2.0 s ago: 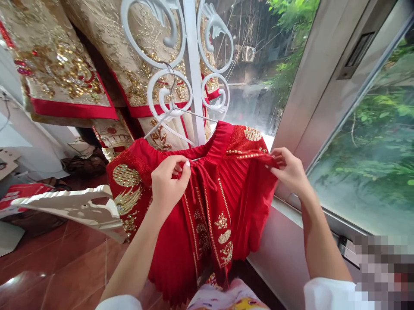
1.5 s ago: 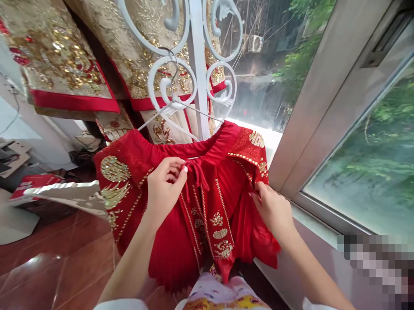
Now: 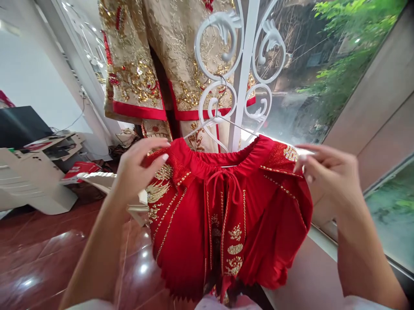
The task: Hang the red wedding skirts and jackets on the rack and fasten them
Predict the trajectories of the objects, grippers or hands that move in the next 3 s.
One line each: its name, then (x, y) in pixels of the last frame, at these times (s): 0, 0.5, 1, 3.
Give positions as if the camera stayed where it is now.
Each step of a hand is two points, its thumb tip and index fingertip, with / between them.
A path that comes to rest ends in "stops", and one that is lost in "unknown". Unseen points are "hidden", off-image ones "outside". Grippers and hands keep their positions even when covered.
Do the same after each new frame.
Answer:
left hand: (170, 159)/(172, 147) (170, 163)/(167, 160) (181, 143)/(180, 141) unknown
right hand: (292, 156)/(287, 149) (256, 177)/(272, 160) (272, 137)/(267, 139) unknown

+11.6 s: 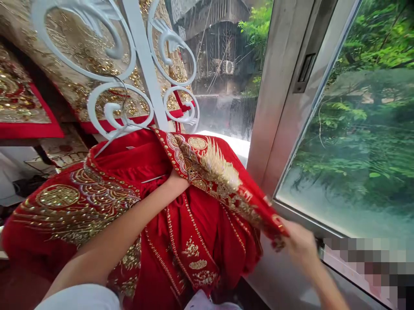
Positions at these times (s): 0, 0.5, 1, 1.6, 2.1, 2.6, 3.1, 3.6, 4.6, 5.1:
red jacket with gold phoenix embroidery: (158, 194) (132, 218) (133, 241) (148, 224) (151, 226) (145, 226) (125, 239) (159, 208) (164, 198) (175, 189)
right hand: (270, 228)/(261, 222) (243, 169)/(239, 153) (226, 173)/(239, 160) (243, 203)/(237, 196) unknown

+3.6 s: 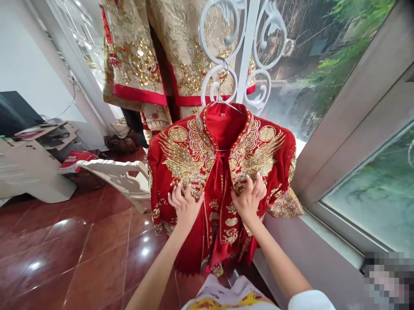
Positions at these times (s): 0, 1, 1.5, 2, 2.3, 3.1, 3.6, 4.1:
red jacket with gold phoenix embroidery: (220, 172) (219, 166) (220, 164) (221, 161) stops
left hand: (200, 194)/(188, 187) (226, 193)/(225, 193) (187, 241)/(187, 244) unknown
right hand: (237, 189)/(249, 178) (220, 185)/(221, 192) (248, 232)/(253, 227) (242, 245)/(242, 241) (237, 247)/(239, 240) (231, 248)/(234, 241) stops

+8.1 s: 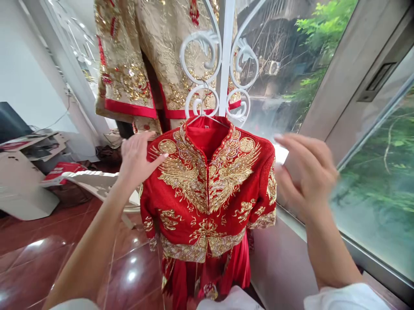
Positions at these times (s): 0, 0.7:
left hand: (167, 155)/(156, 135) (151, 151)/(153, 154)
right hand: (274, 164)/(269, 144) (255, 140)/(253, 136)

